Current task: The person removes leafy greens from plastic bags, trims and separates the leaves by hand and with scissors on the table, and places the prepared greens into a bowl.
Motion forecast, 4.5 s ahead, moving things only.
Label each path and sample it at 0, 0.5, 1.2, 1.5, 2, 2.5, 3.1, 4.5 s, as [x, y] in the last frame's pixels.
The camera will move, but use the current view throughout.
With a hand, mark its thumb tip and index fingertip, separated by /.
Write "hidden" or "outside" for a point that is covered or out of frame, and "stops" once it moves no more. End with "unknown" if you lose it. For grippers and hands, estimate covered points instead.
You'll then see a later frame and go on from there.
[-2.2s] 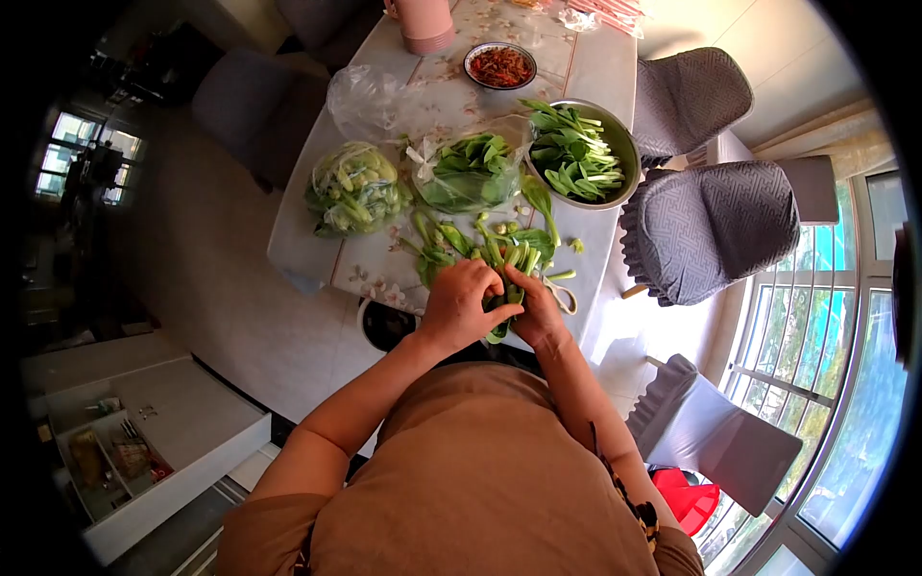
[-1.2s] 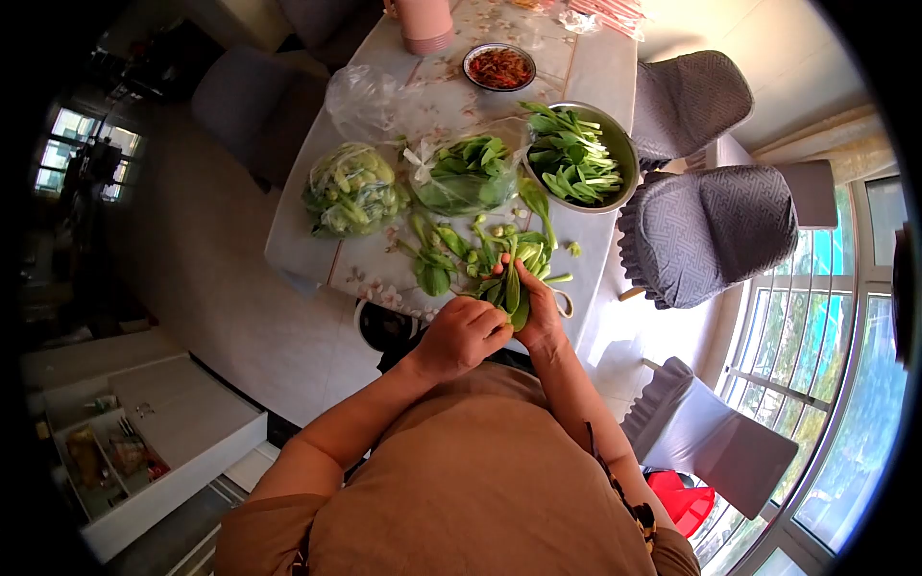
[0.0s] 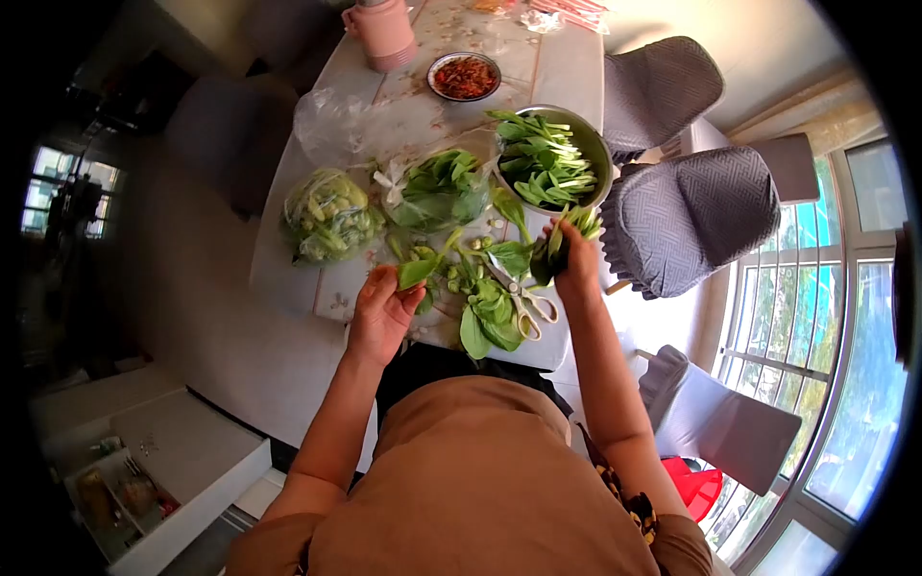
kitchen scissors with cream handles: [520, 295] [520, 295] [520, 295] [520, 295] [522, 290] [516, 291] [512, 294] [493, 358]
bunch of trimmed bok choy leaves: [562, 242] [558, 181] stops
single bok choy leaf: [418, 269] [438, 263] [430, 252] hidden hidden hidden hidden hidden
bunch of bok choy: hidden hidden hidden [452, 176] [453, 155] [375, 227] [409, 299] [416, 308]
left hand: [388, 274]/[394, 272] [416, 264]/[419, 261] [428, 190]/[433, 179] [443, 232]/[453, 229] [448, 154]/[435, 144] [340, 236]/[338, 226] [395, 290]/[392, 273] [458, 326]/[453, 326]
right hand: [565, 221]/[554, 217] [574, 188]/[571, 191] [570, 233]/[574, 219] [561, 228]/[570, 214] [537, 325]/[541, 311] [534, 324]/[533, 312] [528, 324]/[535, 316] [485, 375]/[498, 361]

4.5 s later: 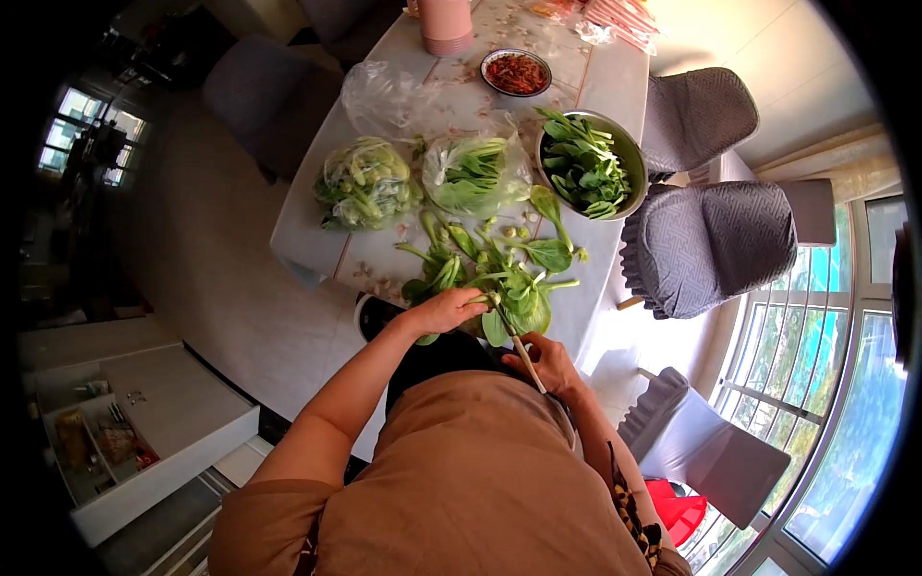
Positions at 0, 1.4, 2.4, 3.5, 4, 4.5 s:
kitchen scissors with cream handles: [517, 343] [510, 325] [533, 296] [562, 295] stops
bunch of bok choy: [444, 285] [442, 312] [454, 289] [465, 294] [475, 295] [484, 296]
left hand: [485, 308]/[478, 309] [462, 285]/[474, 296] [451, 252]/[473, 255] [463, 258]/[484, 263] [483, 254]/[485, 267] [484, 259]/[489, 269]
right hand: [506, 359]/[519, 349] [498, 346]/[501, 329] [540, 323]/[550, 296] [525, 291]/[529, 291] [485, 318]/[502, 301] [530, 289]/[523, 299]

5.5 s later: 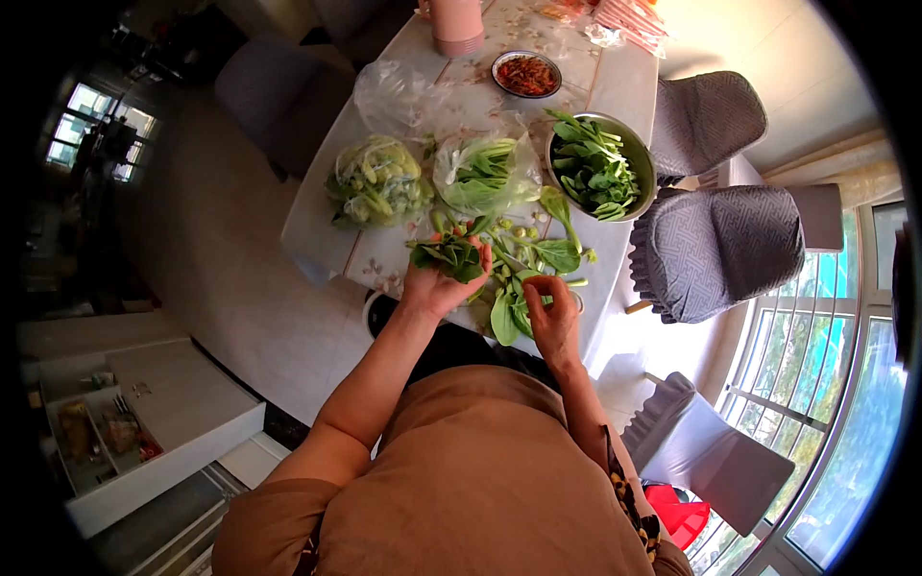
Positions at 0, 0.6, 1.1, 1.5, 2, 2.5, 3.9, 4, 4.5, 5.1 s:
kitchen scissors with cream handles: [568, 297] [568, 297] [568, 297] [568, 297] [568, 297] [564, 293] [558, 320] [561, 317] [550, 320] [536, 327]
bunch of bok choy: [452, 255] [521, 260] [629, 149] [596, 160] stops
bunch of bok choy: hidden hidden hidden hidden hidden hidden [427, 129] [434, 168] [481, 260] [482, 270]
left hand: [444, 235]/[458, 228] [495, 234]/[522, 232] [640, 157]/[632, 135] [611, 197]/[609, 157] [535, 151]/[546, 128] [470, 201]/[481, 198] [406, 98]/[426, 85] [433, 136]/[451, 128] [509, 269]/[505, 257] [504, 285]/[497, 269]
right hand: [529, 290]/[533, 283] [552, 281]/[542, 286] [592, 347]/[583, 348] [590, 373]/[580, 374] [583, 322]/[582, 322] [553, 320]/[554, 306] [545, 326]/[559, 322] [548, 326]/[559, 322] [534, 331]/[545, 309] [522, 338]/[532, 330]

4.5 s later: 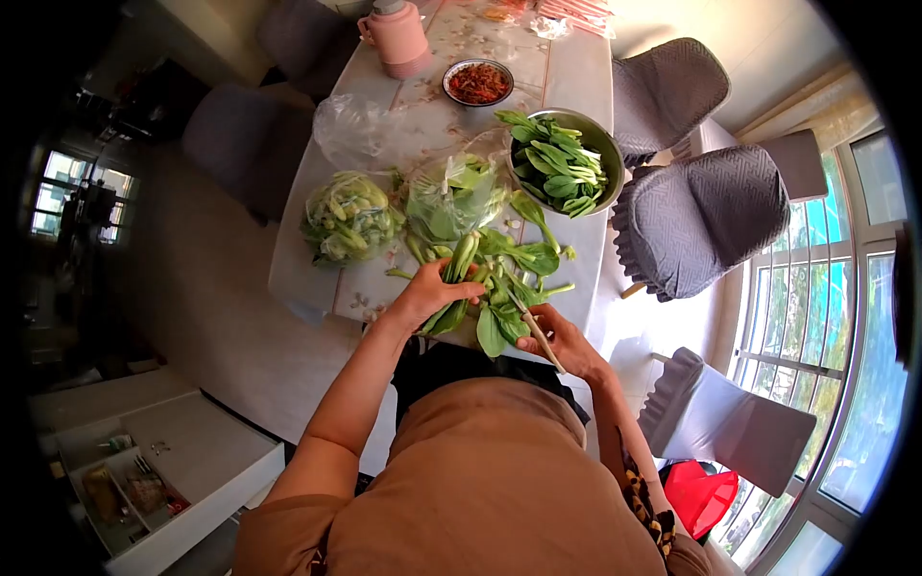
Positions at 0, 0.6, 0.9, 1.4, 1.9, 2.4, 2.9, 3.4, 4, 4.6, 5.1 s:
kitchen scissors with cream handles: [533, 327] [521, 336] [515, 342] [530, 329] [526, 323] [526, 333] [518, 338] [530, 294] [557, 293] stops
bunch of bok choy: [454, 281] [459, 289] [458, 294] [461, 295] [463, 301] [458, 313] [447, 323] [454, 300] [463, 291] [472, 297] [478, 298]
left hand: [482, 285]/[478, 273] [482, 301]/[474, 285] [480, 304]/[472, 290] [483, 296]/[484, 294] [487, 308]/[491, 292] [491, 299]/[496, 307] [485, 307]/[491, 324] [453, 260]/[479, 258] [451, 255]/[480, 241] [462, 259]/[475, 242] [465, 264]/[476, 248]
right hand: [517, 342]/[527, 317] [507, 350]/[518, 339] [502, 356]/[515, 346] [515, 340]/[523, 334] [515, 337]/[526, 332] [510, 343]/[520, 332] [506, 356]/[518, 348] [539, 322]/[546, 296] [519, 298]/[519, 291] [477, 329]/[486, 307] [525, 290]/[514, 291]

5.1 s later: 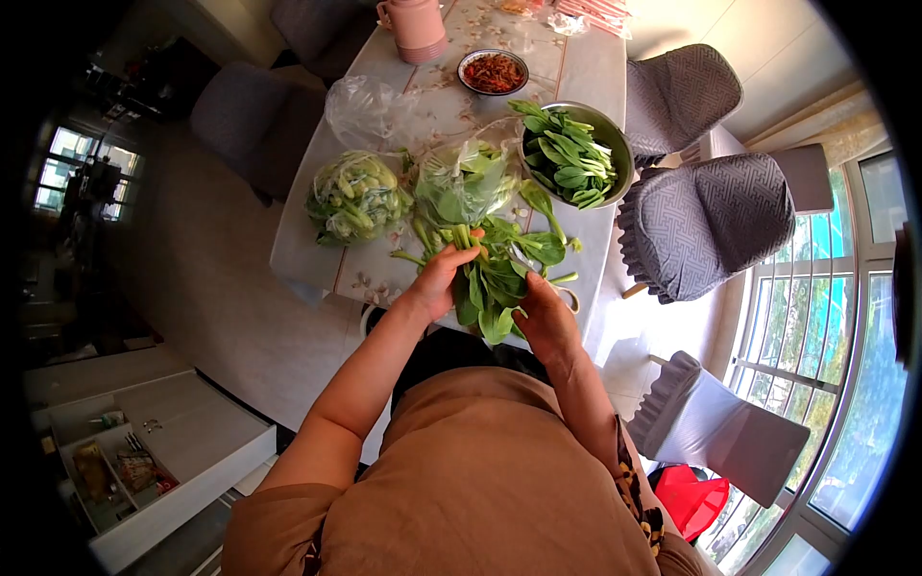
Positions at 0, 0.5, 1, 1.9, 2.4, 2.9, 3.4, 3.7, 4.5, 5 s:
bunch of bok choy: [484, 281] [481, 289] [476, 289] [436, 265] [467, 267] [454, 274] [562, 141] [575, 148] stops
left hand: [473, 246]/[484, 232] [475, 255]/[477, 244] [474, 255]/[476, 248] [430, 215]/[439, 208] [479, 228]/[496, 223] [466, 238]/[474, 239] [577, 147]/[572, 139] [604, 181]/[606, 154] [447, 211]/[450, 206] [484, 166]/[483, 162]
right hand: [532, 275]/[521, 276] [533, 272]/[527, 273] [509, 276]/[516, 270] [491, 289]/[494, 271] [541, 265]/[526, 260] [543, 264]/[529, 262] [546, 310]/[546, 304] [572, 341]/[567, 337] [535, 305]/[531, 302] [529, 318]/[527, 315]

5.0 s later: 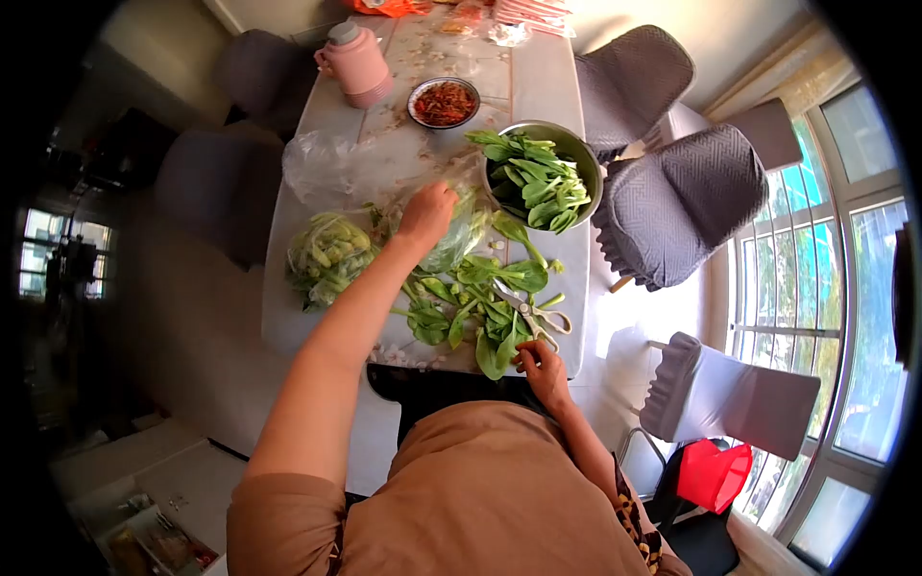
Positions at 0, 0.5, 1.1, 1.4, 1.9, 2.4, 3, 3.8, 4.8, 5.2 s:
bunch of bok choy: hidden [461, 225] [456, 219] [430, 194] [435, 252] [475, 328] [473, 340] [487, 345] [479, 356] [504, 347]
left hand: [452, 210]/[450, 205] [468, 207]/[450, 190] [450, 206]/[446, 192] [430, 170]/[423, 169] [452, 219]/[449, 210] [479, 298]/[488, 286] [480, 313]/[492, 297] [491, 325]/[493, 314] [471, 327]/[486, 337] [481, 323]/[484, 328]
right hand: [524, 352]/[521, 348] [538, 368]/[535, 364] [544, 370]/[540, 367] [544, 365]/[540, 362] [539, 337]/[536, 332] [512, 305]/[514, 294] [541, 304]/[523, 298] [505, 318]/[506, 316] [483, 329]/[477, 320] [489, 306]/[483, 314]

